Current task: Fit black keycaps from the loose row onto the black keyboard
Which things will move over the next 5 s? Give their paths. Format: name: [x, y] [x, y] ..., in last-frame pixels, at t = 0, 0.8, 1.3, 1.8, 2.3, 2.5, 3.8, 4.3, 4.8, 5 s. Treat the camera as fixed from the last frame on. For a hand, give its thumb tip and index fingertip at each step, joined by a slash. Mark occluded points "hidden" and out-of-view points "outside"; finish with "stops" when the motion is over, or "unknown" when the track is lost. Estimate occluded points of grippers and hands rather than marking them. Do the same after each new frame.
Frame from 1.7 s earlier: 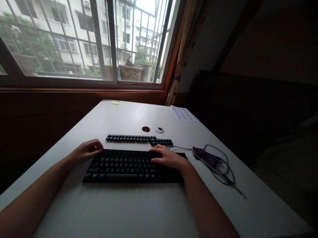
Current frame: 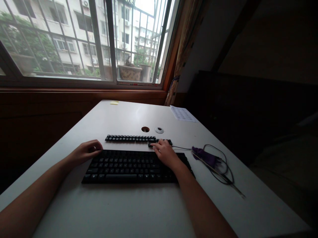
black keycap: [150, 145] [148, 146] [149, 147] [157, 157] [156, 159] [156, 159] hidden hidden hidden hidden
right hand: [154, 148]/[150, 145] [150, 148]/[149, 145] [150, 148]/[150, 147] [157, 159]/[156, 160] [157, 162]/[156, 161] [157, 162]/[156, 161] [157, 159]/[155, 153] [155, 160]/[154, 151] [151, 161]/[151, 154] [152, 161]/[151, 154]

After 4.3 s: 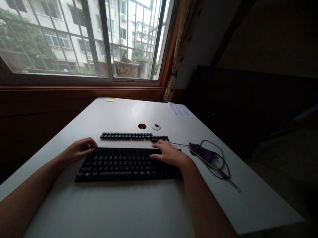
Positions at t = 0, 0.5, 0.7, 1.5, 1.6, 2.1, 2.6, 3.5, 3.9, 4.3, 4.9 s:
black keycap: [153, 141] [153, 141] [153, 141] [153, 141] [153, 141] [153, 141] [153, 141] [151, 141] [149, 143] stops
right hand: [151, 157]/[150, 148] [147, 157]/[147, 151] [148, 158]/[147, 150] [150, 156]/[147, 150] [150, 155]/[147, 150] [150, 157]/[147, 148] [151, 151]/[148, 147] [156, 144]/[152, 140] [153, 145]/[149, 142] [150, 145]/[147, 142] [149, 146]/[148, 145]

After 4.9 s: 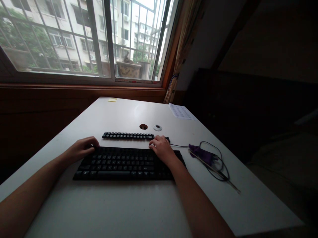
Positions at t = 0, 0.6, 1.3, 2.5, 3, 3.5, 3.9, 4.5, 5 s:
black keycap: [151, 146] [156, 153] [156, 157] [155, 158] hidden hidden hidden hidden hidden
right hand: [150, 146]/[150, 146] [157, 155]/[156, 155] [156, 159]/[156, 158] [156, 161]/[156, 159] [160, 153]/[158, 149] [158, 158]/[156, 148] stops

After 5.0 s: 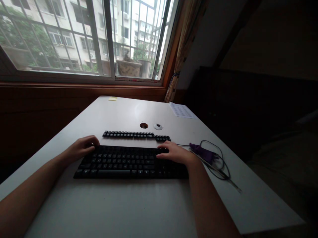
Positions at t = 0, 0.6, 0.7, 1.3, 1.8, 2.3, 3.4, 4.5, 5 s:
right hand: [157, 157]/[157, 149] [157, 156]/[157, 149] [157, 156]/[156, 149] [156, 157]/[157, 150] [155, 157]/[157, 150] [156, 157]/[157, 150] [158, 155]/[156, 150] [164, 141]/[160, 138] [162, 143]/[158, 139]

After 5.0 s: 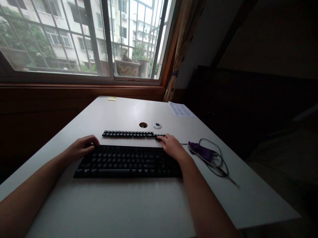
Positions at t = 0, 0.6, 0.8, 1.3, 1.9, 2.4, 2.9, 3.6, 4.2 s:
black keycap: [158, 139] [152, 142] [152, 142] [155, 143] [162, 154] [161, 156] hidden hidden hidden
right hand: [162, 142]/[157, 138] [156, 143]/[151, 139] [155, 142]/[151, 139] [156, 143]/[155, 143] [162, 157]/[161, 156] [162, 159]/[161, 157] [163, 152]/[161, 146] [161, 155]/[161, 150] [162, 156]/[161, 150]

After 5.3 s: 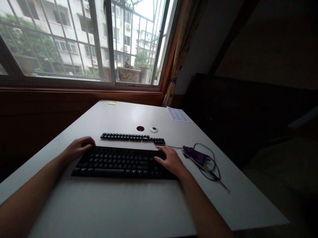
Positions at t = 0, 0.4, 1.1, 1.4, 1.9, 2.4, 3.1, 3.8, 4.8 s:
right hand: [156, 156]/[156, 147] [158, 156]/[157, 146] [159, 152]/[158, 145] [160, 152]/[156, 144] [159, 152]/[155, 141] [158, 152]/[154, 140] [158, 151]/[154, 139] [158, 151]/[152, 141] [154, 152]/[152, 146]

